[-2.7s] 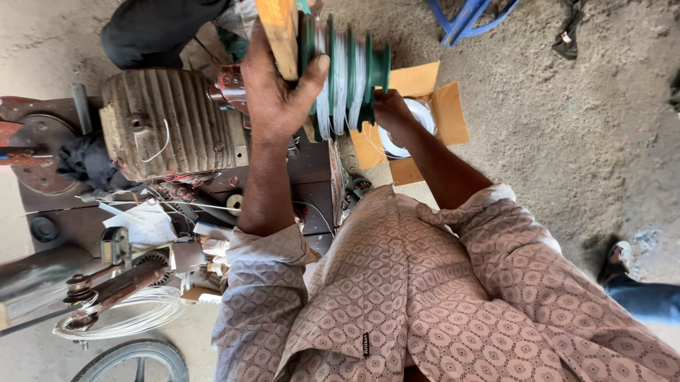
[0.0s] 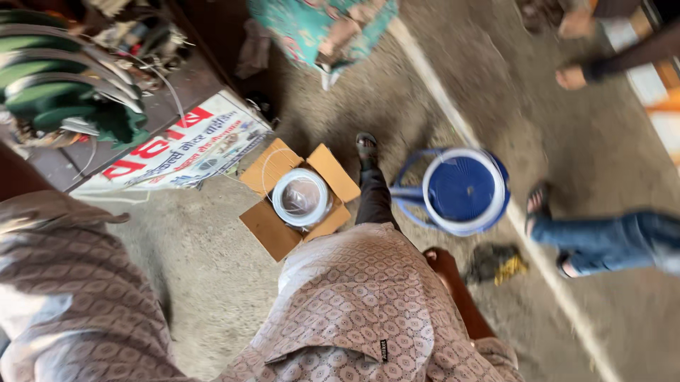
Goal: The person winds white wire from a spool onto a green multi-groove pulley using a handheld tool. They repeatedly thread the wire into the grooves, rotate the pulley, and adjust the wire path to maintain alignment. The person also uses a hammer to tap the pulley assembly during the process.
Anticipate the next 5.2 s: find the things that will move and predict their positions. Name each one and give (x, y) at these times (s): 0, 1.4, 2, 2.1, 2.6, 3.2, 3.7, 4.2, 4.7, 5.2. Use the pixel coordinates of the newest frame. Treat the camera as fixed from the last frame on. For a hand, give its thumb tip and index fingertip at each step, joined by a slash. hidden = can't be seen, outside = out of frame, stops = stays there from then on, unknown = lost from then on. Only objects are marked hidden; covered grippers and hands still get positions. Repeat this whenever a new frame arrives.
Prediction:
green multi-groove pulley with white wire: hidden (118, 144) (126, 155) (126, 155) (127, 148) (124, 143) (135, 139) (127, 136) (157, 153) (180, 170)
right hand: (414, 248)/(420, 250) (350, 57)/(349, 55) (203, 59)/(193, 59) (193, 78)/(176, 77) (177, 106)/(157, 99) (209, 104)/(202, 96) (176, 75)/(166, 83) (155, 86)/(151, 90) (180, 91)/(168, 94) outside

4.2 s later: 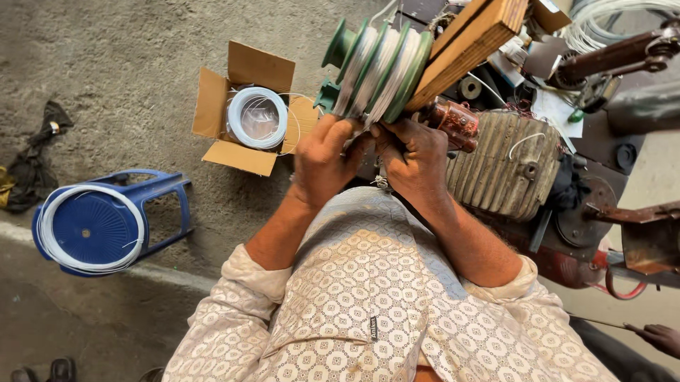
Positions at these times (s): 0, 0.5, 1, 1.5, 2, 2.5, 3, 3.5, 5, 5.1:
green multi-groove pulley with white wire: (376, 72) (350, 74) (320, 72) (300, 113) (344, 76) (372, 83) (384, 85) (386, 75) (360, 63) (362, 61)
short piece of white wire: (523, 140) (523, 140) (523, 140) (508, 147) (439, 142) (404, 147) (395, 140) (391, 136) (382, 138) (382, 140)
left hand: (367, 137)/(354, 121) (346, 143)/(345, 128) (339, 138)/(333, 127) (323, 137)/(312, 128) (351, 133)/(343, 128) (368, 142)/(355, 131) (377, 144)/(358, 125) (375, 140)/(366, 135) (367, 125)/(351, 121) (365, 118)/(352, 120)
right hand: (374, 130)/(374, 125) (349, 140)/(359, 131) (515, 147)/(521, 135) (513, 146)/(519, 138) (455, 161)/(457, 157) (423, 160)/(421, 163) (413, 161)/(407, 153) (410, 150)/(402, 139) (393, 145)/(383, 134) (393, 148)/(383, 137)

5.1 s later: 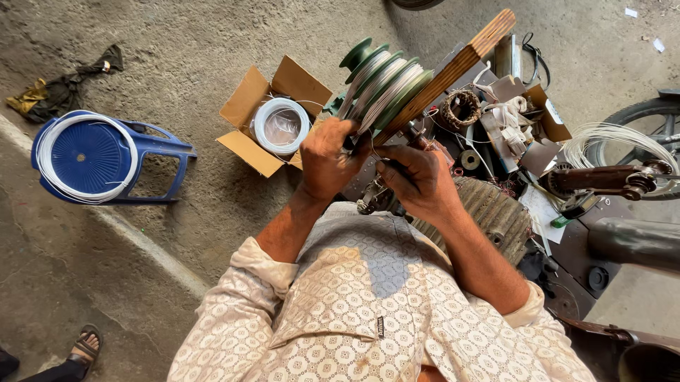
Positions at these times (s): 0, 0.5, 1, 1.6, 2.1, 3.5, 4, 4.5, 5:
green multi-groove pulley with white wire: (382, 87) (387, 84) (384, 86) (394, 99) (388, 96) (375, 93) (378, 76) stops
short piece of white wire: (373, 147) (373, 148) (375, 151) (380, 162) (355, 152) (266, 151) (294, 168) (334, 170) (350, 169)
dark metal shears: hidden hidden hidden hidden hidden (396, 195) (398, 202) (400, 208) (401, 213)
left hand: (368, 133)/(356, 129) (377, 124)/(352, 103) (378, 145)/(340, 56) (365, 147)/(384, 98) (364, 148)/(381, 107) (264, 97)/(270, 80) (297, 160)/(300, 149) (323, 148)/(337, 156) (353, 169)/(358, 179)
right hand: (382, 167)/(378, 156) (382, 170)/(375, 158) (391, 175)/(382, 160) (392, 185)/(389, 171) (341, 182)/(347, 166) (509, 247)/(511, 249) (372, 225)/(370, 220) (393, 202)/(394, 204) (378, 210)/(397, 217)

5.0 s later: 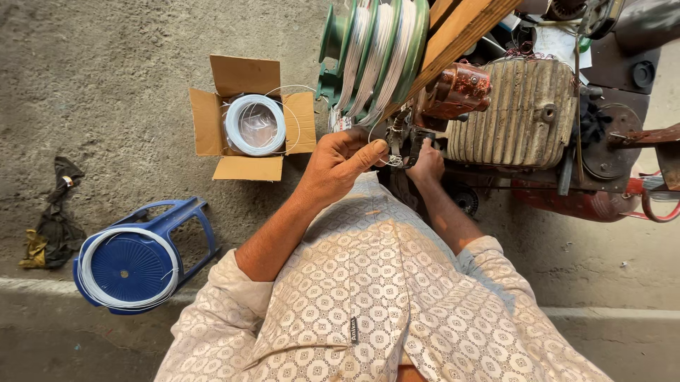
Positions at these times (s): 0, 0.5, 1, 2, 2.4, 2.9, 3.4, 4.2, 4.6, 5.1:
short piece of white wire: (373, 146) (380, 145) (373, 141) (372, 136) (375, 135) (349, 155) (326, 173) (289, 117) (326, 114) (318, 132)
dark metal shears: (423, 140) (450, 188) (423, 157) (408, 124) (405, 123) (397, 126) (529, 118) (561, 129) stops
left hand: (377, 147)/(385, 150) (385, 154)/(394, 155) (381, 152)/(384, 161) (379, 150)/(383, 154) (385, 153)/(389, 155) (412, 184)/(406, 182) (292, 169)/(295, 170) (320, 119)/(298, 92) (343, 126)/(337, 96) (333, 138)/(333, 122)
right hand: (401, 152)/(421, 146) (449, 212)/(438, 187) (463, 200)/(441, 186) (432, 149)/(414, 139) (425, 148)/(415, 145) (415, 151)/(410, 147) (526, 149)/(529, 143) (519, 129)/(530, 129) (378, 131)/(379, 106) (383, 116)/(386, 107)

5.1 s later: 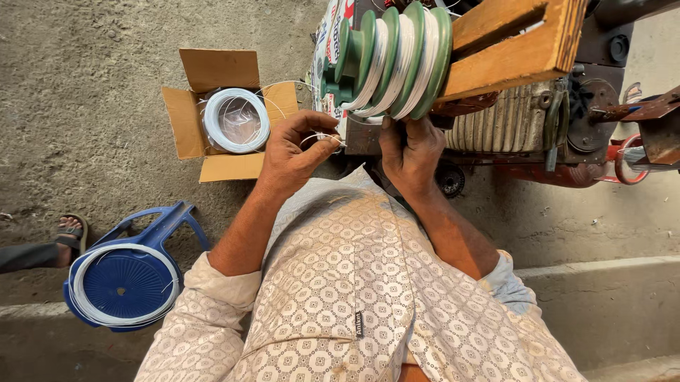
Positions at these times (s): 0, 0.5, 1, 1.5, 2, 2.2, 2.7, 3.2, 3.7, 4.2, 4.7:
green multi-groove pulley with white wire: (391, 62) (399, 61) (399, 61) (398, 58) (400, 57) (398, 57) (399, 53) (402, 51) (383, 50) (380, 55) (387, 50)
short piece of white wire: (319, 136) (331, 149) (363, 140) (378, 131) (387, 139) (387, 138) (393, 137) (384, 153) (376, 148) (391, 139) (381, 139)
left hand: (335, 142)/(334, 124) (326, 132)/(353, 139) (335, 116)/(346, 104) (366, 113)/(364, 92) (365, 111)/(367, 103) (367, 120)/(372, 108) (379, 114)/(374, 101) (386, 113)/(364, 109) (373, 117)/(377, 86) (358, 119)/(373, 89) (369, 116)/(365, 82)
right hand: (387, 117)/(390, 107) (354, 176)/(358, 159) (380, 171)/(381, 168) (390, 149)/(394, 152) (393, 144)/(396, 145) (393, 144)/(395, 141) (399, 149)/(404, 148) (385, 168)/(390, 164) (381, 170)/(384, 163) (405, 151)/(408, 144) (389, 146)/(394, 144)

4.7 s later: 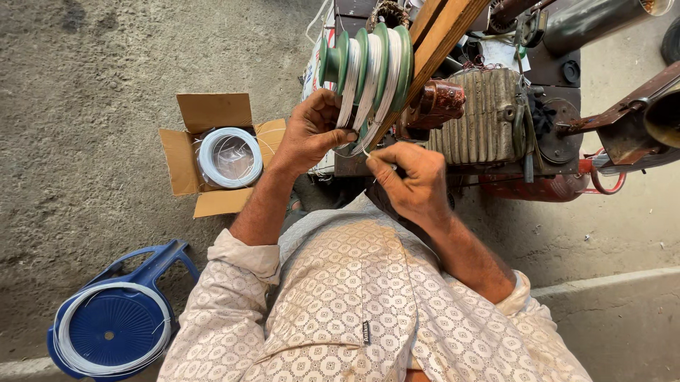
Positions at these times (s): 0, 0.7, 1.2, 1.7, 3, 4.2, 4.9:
short piece of white wire: (365, 152) (379, 144) (340, 155) (325, 142) (289, 168) (349, 166) (349, 166)
dark metal shears: (523, 125) (523, 125) (523, 125) (523, 125) (523, 125) (381, 166) (377, 156)
left hand: (353, 135)/(348, 105) (356, 131)/(352, 105) (353, 130)/(340, 109) (348, 138)/(337, 105) (297, 160)/(286, 156) (354, 176)/(350, 169) (350, 176)/(347, 170)
right hand: (373, 157)/(378, 155) (384, 151)/(389, 147) (329, 168)/(337, 168) (309, 167)/(319, 160) (504, 130)/(507, 133) (393, 186)/(380, 181) (386, 176)/(374, 168)

